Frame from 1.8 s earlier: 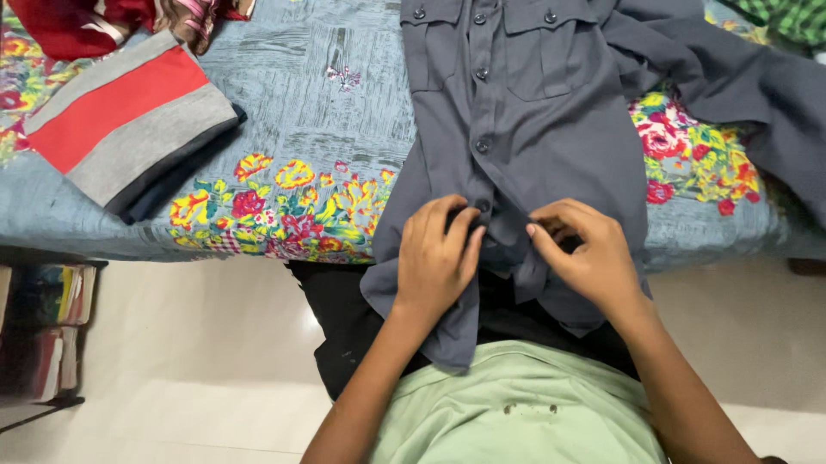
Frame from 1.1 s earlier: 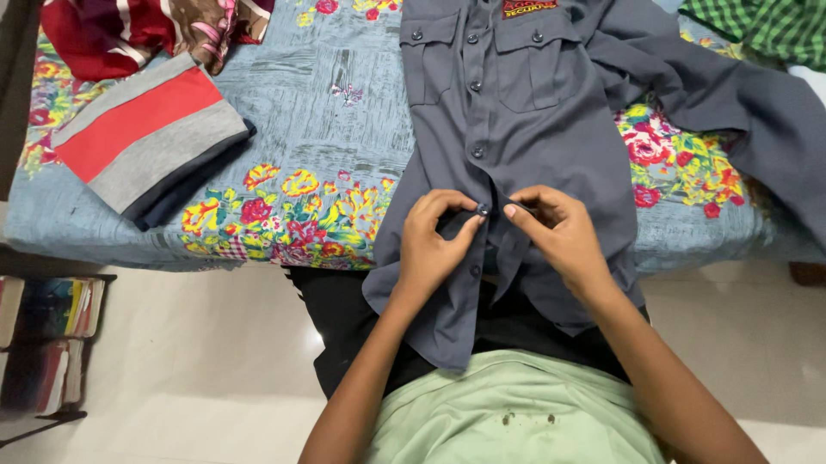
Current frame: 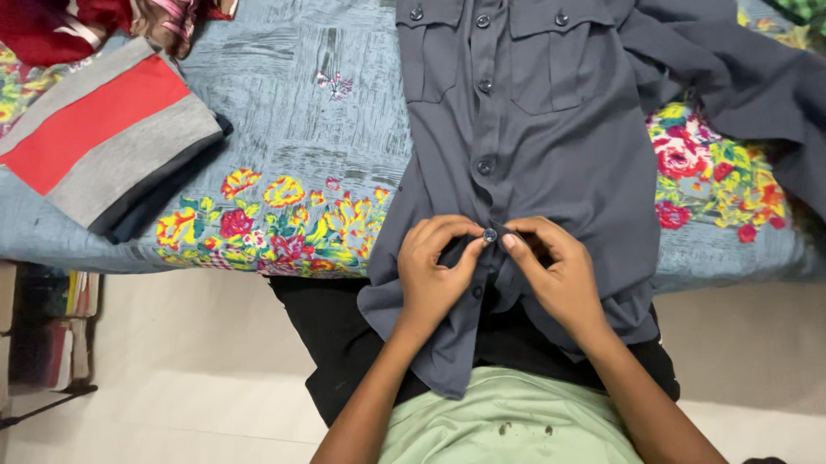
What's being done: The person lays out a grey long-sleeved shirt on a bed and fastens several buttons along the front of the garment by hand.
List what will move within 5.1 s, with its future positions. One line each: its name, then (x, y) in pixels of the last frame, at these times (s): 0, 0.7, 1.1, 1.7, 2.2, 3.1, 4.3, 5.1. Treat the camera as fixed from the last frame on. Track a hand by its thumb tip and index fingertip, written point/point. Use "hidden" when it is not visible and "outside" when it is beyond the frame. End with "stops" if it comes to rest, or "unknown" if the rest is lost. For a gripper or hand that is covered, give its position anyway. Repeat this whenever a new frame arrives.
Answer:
grey long-sleeved shirt: (536, 148) (525, 149) (524, 149) stops
left hand: (481, 239)/(476, 232) (474, 246)/(470, 234) (471, 245)/(468, 234) (429, 249)/(415, 215) (451, 267)/(443, 244) (479, 249)/(473, 235) (471, 246)/(469, 232) (472, 238)/(466, 233)
right hand: (508, 238)/(505, 232) (496, 255)/(491, 233) (493, 255)/(490, 234) (485, 257)/(488, 236) (494, 258)/(493, 243) (517, 251)/(510, 243) (495, 253)/(493, 238) (482, 251)/(486, 235)

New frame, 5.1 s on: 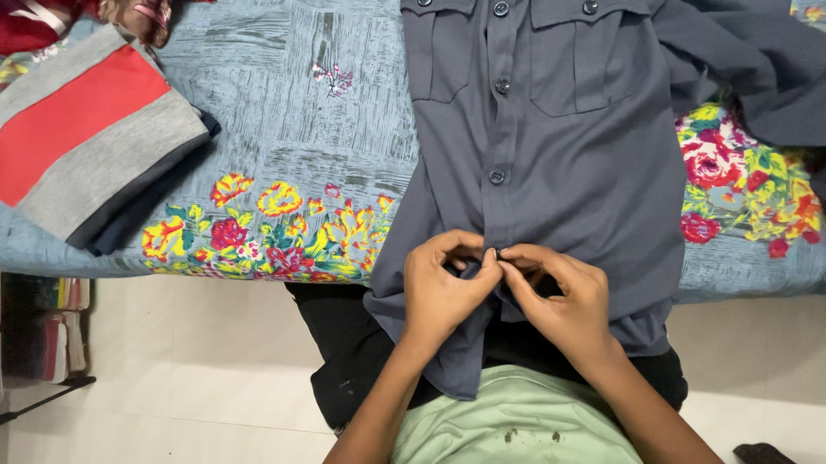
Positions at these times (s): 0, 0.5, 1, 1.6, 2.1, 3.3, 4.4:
grey long-sleeved shirt: (547, 155) (547, 157) (549, 156) (567, 124) (572, 67) (580, 48) (567, 36)
left hand: (494, 251)/(487, 245) (487, 251)/(482, 241) (476, 229)/(476, 219) (409, 100)/(390, 106) (374, 174)/(337, 127) (427, 227)/(411, 204) (514, 158)/(503, 141)
right hand: (504, 265)/(509, 248) (501, 264)/(508, 251) (572, 223)/(569, 221) (762, 55)/(778, 57) (682, 182)/(726, 123) (617, 240)/(639, 208) (539, 154)/(533, 149)

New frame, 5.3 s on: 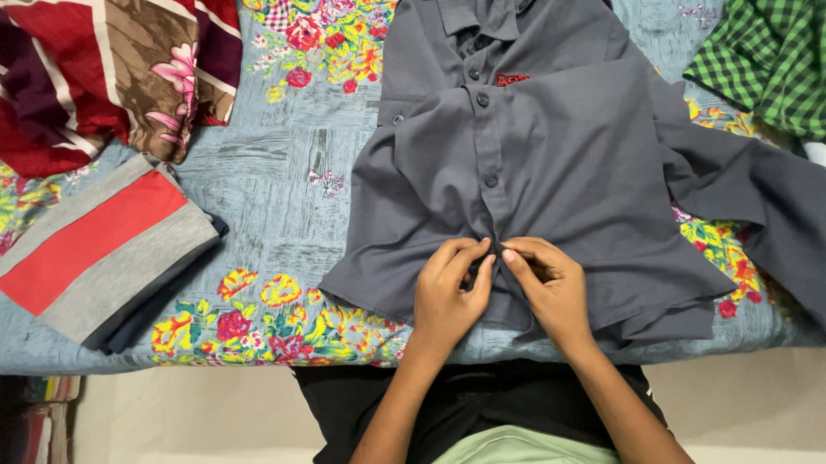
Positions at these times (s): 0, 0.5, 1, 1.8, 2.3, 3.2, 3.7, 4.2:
grey long-sleeved shirt: (523, 165) (525, 168) (526, 175) (529, 178) (527, 176) (532, 172) (533, 178) (536, 177)
left hand: (491, 261)/(486, 240) (488, 260)/(485, 243) (485, 255)/(482, 250) (479, 255)/(466, 224) (483, 261)/(465, 223) (478, 255)/(457, 250) (480, 266)/(473, 261) (479, 267)/(477, 262)
right hand: (509, 254)/(505, 247) (507, 262)/(500, 246) (495, 267)/(498, 255) (491, 270)/(497, 265) (492, 269)/(498, 259) (495, 274)/(500, 269) (494, 282)/(502, 275) (497, 286)/(504, 280)

